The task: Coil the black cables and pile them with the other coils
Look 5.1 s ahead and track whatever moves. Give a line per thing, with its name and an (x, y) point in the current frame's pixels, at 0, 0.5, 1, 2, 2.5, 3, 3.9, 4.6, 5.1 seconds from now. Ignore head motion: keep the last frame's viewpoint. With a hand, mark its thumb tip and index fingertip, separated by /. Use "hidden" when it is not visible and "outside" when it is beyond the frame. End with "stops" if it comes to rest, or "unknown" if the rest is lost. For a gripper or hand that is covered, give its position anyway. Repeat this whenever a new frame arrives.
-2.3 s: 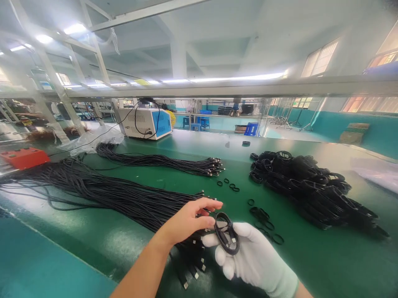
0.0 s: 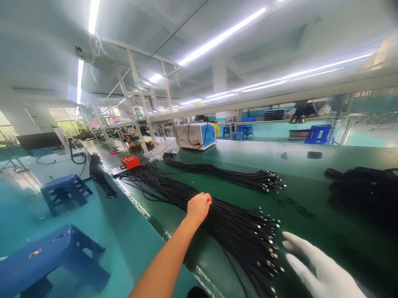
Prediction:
black cable: hidden hidden (293, 231) (385, 260) (339, 283) (356, 275) (345, 275) (342, 293) (323, 290)
left hand: (211, 202)/(211, 199) (226, 193)/(225, 189) (254, 198)/(259, 201) (281, 265)/(279, 264) (312, 242)/(314, 251) (278, 235)/(281, 245) (275, 250)/(280, 258) (282, 242)/(289, 256) (303, 284)/(297, 281)

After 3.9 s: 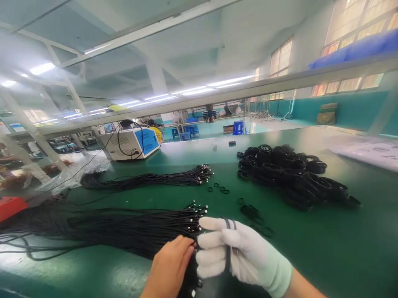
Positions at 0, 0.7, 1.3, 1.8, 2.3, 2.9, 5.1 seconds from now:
black cable: (228, 247) (223, 266) (213, 272) (218, 257) (217, 254) (210, 282) outside
left hand: (194, 251)/(199, 255) (197, 240)/(203, 249) (206, 274)/(202, 274) (191, 260)/(200, 267) (205, 272)/(203, 288) (196, 244)/(201, 249) (194, 278)/(212, 272)
right hand: (226, 238)/(212, 232) (223, 268)/(212, 256) (206, 283)/(198, 281) (211, 246)/(204, 242) (206, 246)/(198, 239) (200, 277)/(191, 282) (219, 291)/(206, 245)

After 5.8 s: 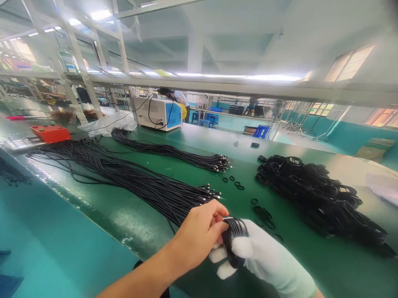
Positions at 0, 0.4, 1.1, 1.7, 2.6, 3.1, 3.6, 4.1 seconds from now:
black cable: (234, 240) (229, 238) (235, 232) (230, 239) (254, 223) (253, 218) (248, 223) (234, 230)
small black rubber band: hidden hidden hidden hidden (253, 205) (237, 215) (238, 232) (239, 250)
left hand: (223, 225)/(228, 221) (224, 225)/(223, 224) (219, 223)/(222, 221) (222, 227)/(225, 232) (250, 208)/(250, 211) (237, 216)/(230, 223) (220, 246)/(226, 242) (240, 259)/(240, 225)
right hand: (232, 248)/(216, 239) (221, 244)/(214, 247) (229, 230)/(218, 229) (222, 250)/(220, 245) (250, 232)/(235, 219) (248, 217)/(237, 210) (242, 237)/(236, 220) (220, 243)/(224, 205)

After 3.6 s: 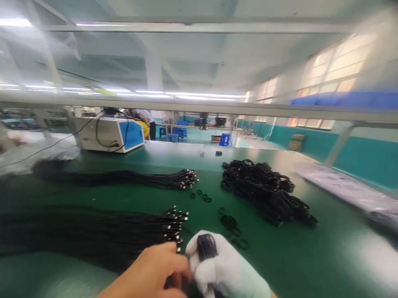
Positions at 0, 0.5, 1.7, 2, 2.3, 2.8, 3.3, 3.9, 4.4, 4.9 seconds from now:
black cable: (207, 252) (199, 263) (208, 261) (198, 260) (197, 249) (193, 257) (193, 254) (189, 258) (193, 259) (190, 250)
small black rubber band: (201, 266) (204, 289) hidden hidden hidden hidden hidden hidden hidden hidden
left hand: outside/(184, 290) outside/(203, 256) (189, 243)/(195, 227) (200, 252)/(204, 236) (194, 236)/(192, 236) (195, 253)/(191, 264) (195, 256)/(193, 262) (177, 255)/(193, 242) (182, 244)/(190, 234) (182, 246)/(188, 226)
right hand: (199, 275)/(196, 252) (186, 288)/(190, 232) (210, 280)/(188, 248) (204, 259)/(184, 255) (190, 269)/(189, 238) (191, 275)/(183, 254) (191, 270)/(184, 250) (185, 279)/(180, 250) (195, 256)/(180, 250) (188, 268)/(185, 249)

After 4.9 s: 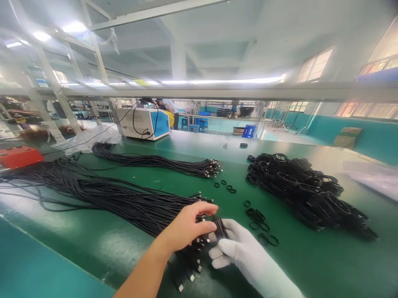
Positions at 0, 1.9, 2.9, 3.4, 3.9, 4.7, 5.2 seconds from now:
black cable: hidden (221, 234) (237, 248) (245, 244) (235, 262) (237, 238) (235, 250)
left hand: (212, 225)/(217, 209) (207, 213)/(215, 218) (223, 237)/(223, 243) (212, 222)/(213, 233) (229, 241)/(224, 237) (219, 254)/(218, 260) (206, 222)/(210, 230)
right hand: (220, 245)/(214, 228) (216, 236)/(200, 256) (239, 222)/(218, 227) (251, 219)/(236, 221) unknown

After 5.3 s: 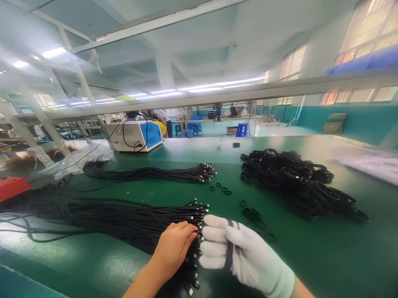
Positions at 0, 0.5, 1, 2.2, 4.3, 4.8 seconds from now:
black cable: (230, 246) (219, 270) (220, 260) (210, 275) hidden (210, 282)
left hand: (194, 232)/(198, 239) (210, 267)/(204, 268) (194, 250)/(203, 257) (193, 237)/(199, 239) unknown
right hand: (232, 231)/(220, 229) (211, 271)/(200, 270) (217, 239)/(204, 229) unknown

